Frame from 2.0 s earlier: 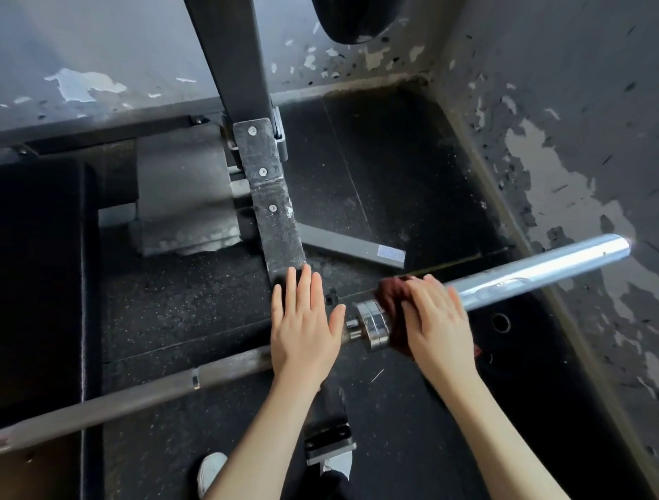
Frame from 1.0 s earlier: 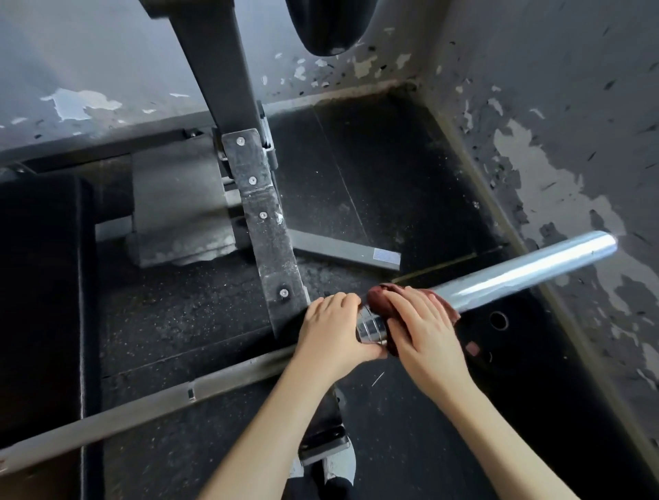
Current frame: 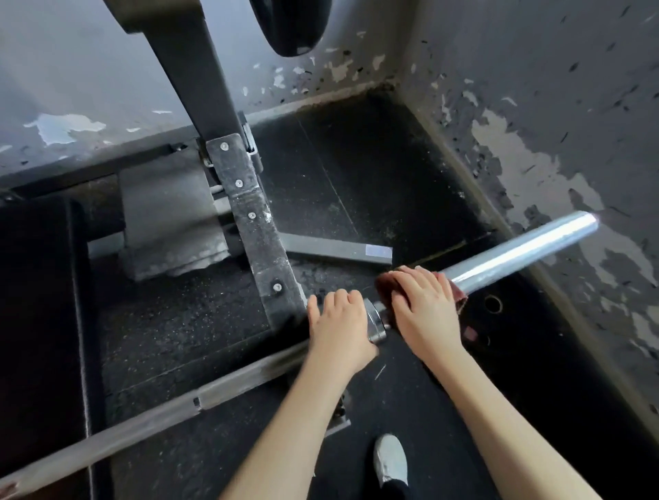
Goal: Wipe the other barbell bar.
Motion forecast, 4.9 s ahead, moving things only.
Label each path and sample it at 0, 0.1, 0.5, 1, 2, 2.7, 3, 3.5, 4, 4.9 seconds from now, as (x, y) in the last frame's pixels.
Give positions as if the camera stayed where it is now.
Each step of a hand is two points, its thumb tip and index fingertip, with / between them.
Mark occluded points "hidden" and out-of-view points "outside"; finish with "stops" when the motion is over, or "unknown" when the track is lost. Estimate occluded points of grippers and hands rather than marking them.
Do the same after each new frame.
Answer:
dark red cloth: (389, 289) (380, 298) (386, 310) (422, 326) (405, 346) (413, 338) (442, 335) (444, 330) (479, 333) (489, 302)
steel barbell: (345, 332) (350, 336) (354, 337) (365, 348) (371, 364) (378, 370) (380, 364) (387, 364) (393, 361) (397, 364)
left hand: (375, 338)/(356, 294) (378, 351)/(353, 303) (386, 353)/(356, 303) (396, 359)/(367, 303) (391, 377)/(367, 336) (407, 384)/(377, 328) (420, 374)/(385, 331) (417, 370)/(392, 344) (430, 361)/(404, 348) (428, 359)/(399, 348)
right hand: (397, 291)/(386, 279) (387, 318)/(379, 295) (399, 318)/(387, 300) (431, 288)/(425, 292) (413, 346)/(400, 324) (421, 338)/(415, 328) (450, 309)/(441, 305) (447, 337)/(438, 320) (472, 310)/(468, 299) (473, 303)/(483, 299)

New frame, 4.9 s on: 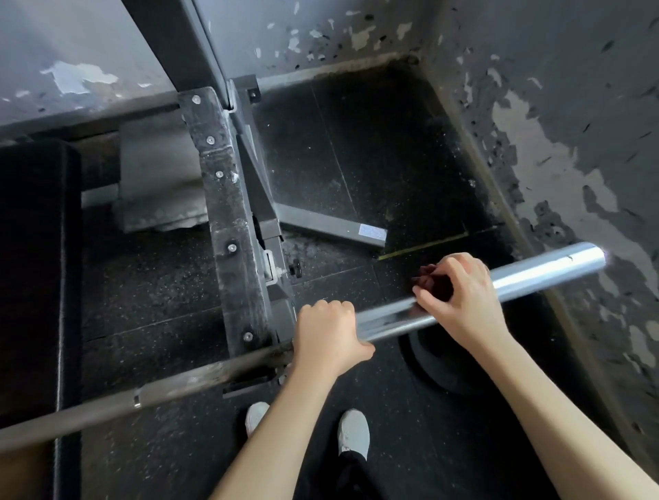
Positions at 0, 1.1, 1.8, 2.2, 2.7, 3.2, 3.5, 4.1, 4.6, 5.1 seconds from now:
dark red cloth: (437, 286) (443, 289) (399, 304) (403, 299) (409, 305) (423, 293) (412, 295) (457, 276) (460, 278) (450, 284)
left hand: (370, 336)/(342, 321) (368, 336)/(342, 323) (376, 348)/(346, 331) (370, 337)/(354, 319) (374, 346)/(352, 316) (375, 333)/(357, 318) (370, 367)/(354, 338) (385, 344)/(361, 319) (377, 336)/(356, 321) (372, 363)/(353, 337)
right hand: (418, 284)/(434, 282) (442, 273)/(441, 270) (409, 319)/(403, 296) (408, 311)/(407, 292) (422, 328)/(415, 300) (438, 306)/(429, 287) (419, 312)/(414, 294) (471, 270)/(459, 261) (469, 272)/(460, 269) (446, 284)/(441, 275)

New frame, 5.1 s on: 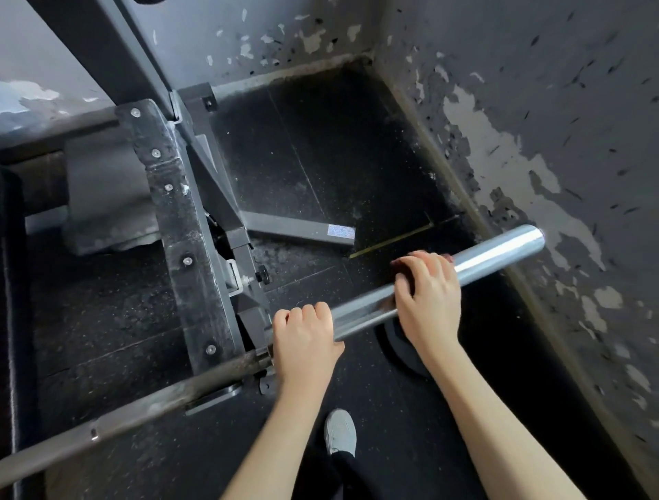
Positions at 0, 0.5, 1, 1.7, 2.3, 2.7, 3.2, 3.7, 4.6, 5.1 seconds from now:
dark red cloth: (405, 275) (373, 289) (387, 289) (424, 271) (376, 298) (424, 281) (437, 271) (449, 262) (460, 257) (449, 270)
steel barbell: (309, 331) (319, 329) (335, 325) (338, 323) (340, 323) (337, 323) (339, 322) (339, 321) (345, 318) (349, 318)
left hand: (340, 360)/(318, 337) (334, 355)/(315, 332) (350, 336)/(321, 320) (343, 349)/(337, 328) (338, 348)/(332, 325) (363, 332)/(348, 313) (353, 347)/(348, 322) (376, 322)/(355, 300) (409, 313)/(382, 298) (391, 332)/(385, 307)
right hand: (401, 275)/(396, 268) (378, 292)/(374, 282) (405, 305)/(391, 281) (430, 283)/(429, 264) (385, 300)/(377, 292) (433, 283)/(420, 266) (441, 259)/(432, 255) (453, 258)/(445, 253) (471, 256)/(458, 249) (449, 240)/(442, 241)

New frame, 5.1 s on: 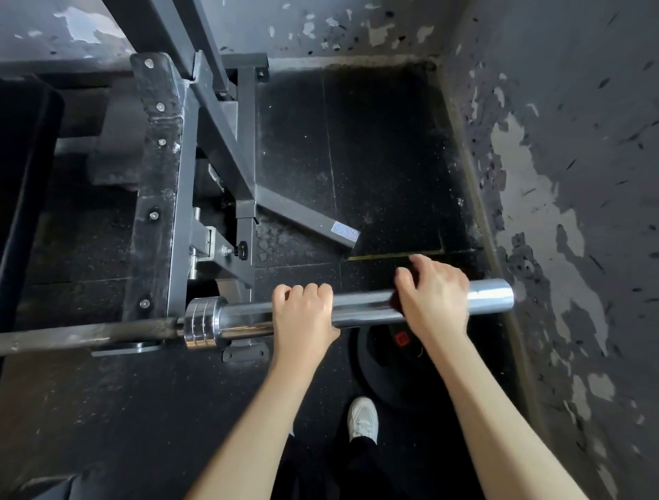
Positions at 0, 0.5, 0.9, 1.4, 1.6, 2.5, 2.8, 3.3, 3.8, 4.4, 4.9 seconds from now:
dark red cloth: (398, 300) (379, 300) (438, 282) (429, 291) (450, 290) (443, 294) (463, 282) (467, 277) (441, 296) (456, 288) (436, 290)
steel barbell: (281, 315) (280, 315) (287, 314) (290, 316) (290, 316) (301, 315) (302, 316) (307, 314) (308, 315) stops
left hand: (324, 343)/(319, 316) (342, 320)/(323, 303) (355, 324)/(346, 304) (350, 314)/(344, 301) (354, 315)/(347, 302) (381, 313)/(374, 296) (359, 335)/(362, 311) (392, 320)/(379, 302) (366, 325)/(372, 309) (400, 326)/(379, 300) (391, 313)/(381, 295)
right hand: (405, 269)/(405, 268) (385, 304)/(380, 287) (441, 280)/(435, 276) (432, 294)/(431, 280) (462, 289)/(454, 278) (451, 304)/(448, 280) (468, 283)/(464, 271) (475, 276)/(469, 270) (448, 304)/(443, 283) (462, 297)/(456, 273) (442, 298)/(440, 284)

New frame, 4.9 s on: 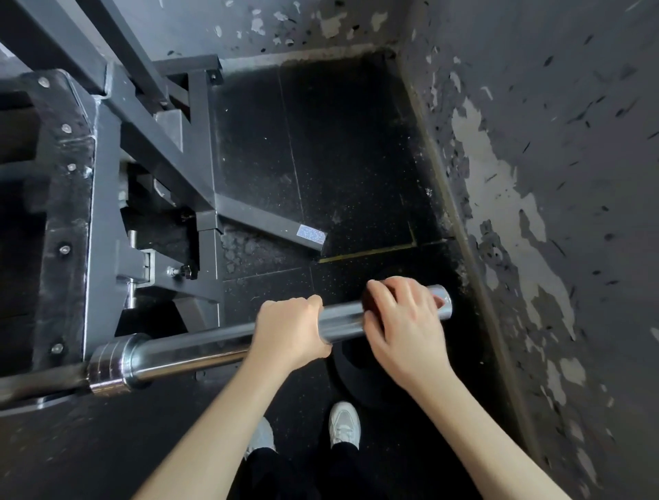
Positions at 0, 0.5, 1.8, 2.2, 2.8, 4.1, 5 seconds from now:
dark red cloth: (371, 303) (373, 310) (415, 298) (401, 305) (417, 298) (340, 321) (342, 306)
steel barbell: (239, 342) (235, 344) (232, 344) (234, 343) (235, 341) (222, 343) (218, 345)
left hand: (329, 330)/(317, 312) (328, 341)/(316, 314) (311, 348)/(293, 330) (294, 359)/(282, 334) (301, 342)/(281, 327) (271, 339)/(258, 326) (256, 353)/(238, 337)
right hand: (375, 312)/(376, 295) (382, 313)/(376, 291) (422, 300)/(416, 279) (410, 301)/(403, 281) (425, 294)/(421, 274) (345, 326)/(343, 299) (345, 301)/(350, 292)

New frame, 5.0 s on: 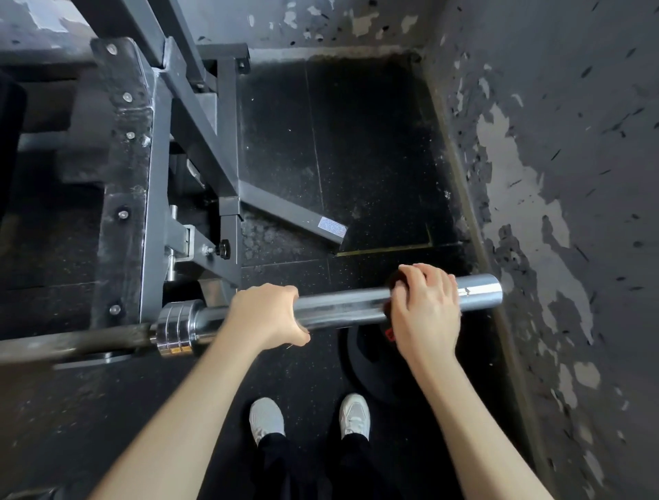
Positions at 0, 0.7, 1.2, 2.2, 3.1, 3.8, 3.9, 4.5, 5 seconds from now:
dark red cloth: (395, 288) (380, 303) (362, 302) (346, 299) (327, 308) (312, 307) (283, 309) (307, 309) (287, 314)
steel barbell: (273, 316) (265, 317) (265, 316) (259, 317) (254, 320) (256, 319) (254, 320) (239, 322) (229, 324)
left hand: (307, 328)/(291, 311) (307, 319)/(294, 303) (286, 341)/(276, 315) (280, 335)/(267, 298) (265, 342)/(251, 310) (256, 349)/(244, 324) (256, 355)/(242, 325) (235, 346)/(221, 294) (225, 354)/(212, 275)
right hand: (402, 282)/(401, 275) (388, 287)/(384, 276) (373, 310)/(361, 280) (358, 303)/(353, 281) (340, 316)/(333, 290) (319, 287)/(319, 293) (282, 326)/(284, 300) (313, 307)/(310, 290) (299, 280)/(296, 293)

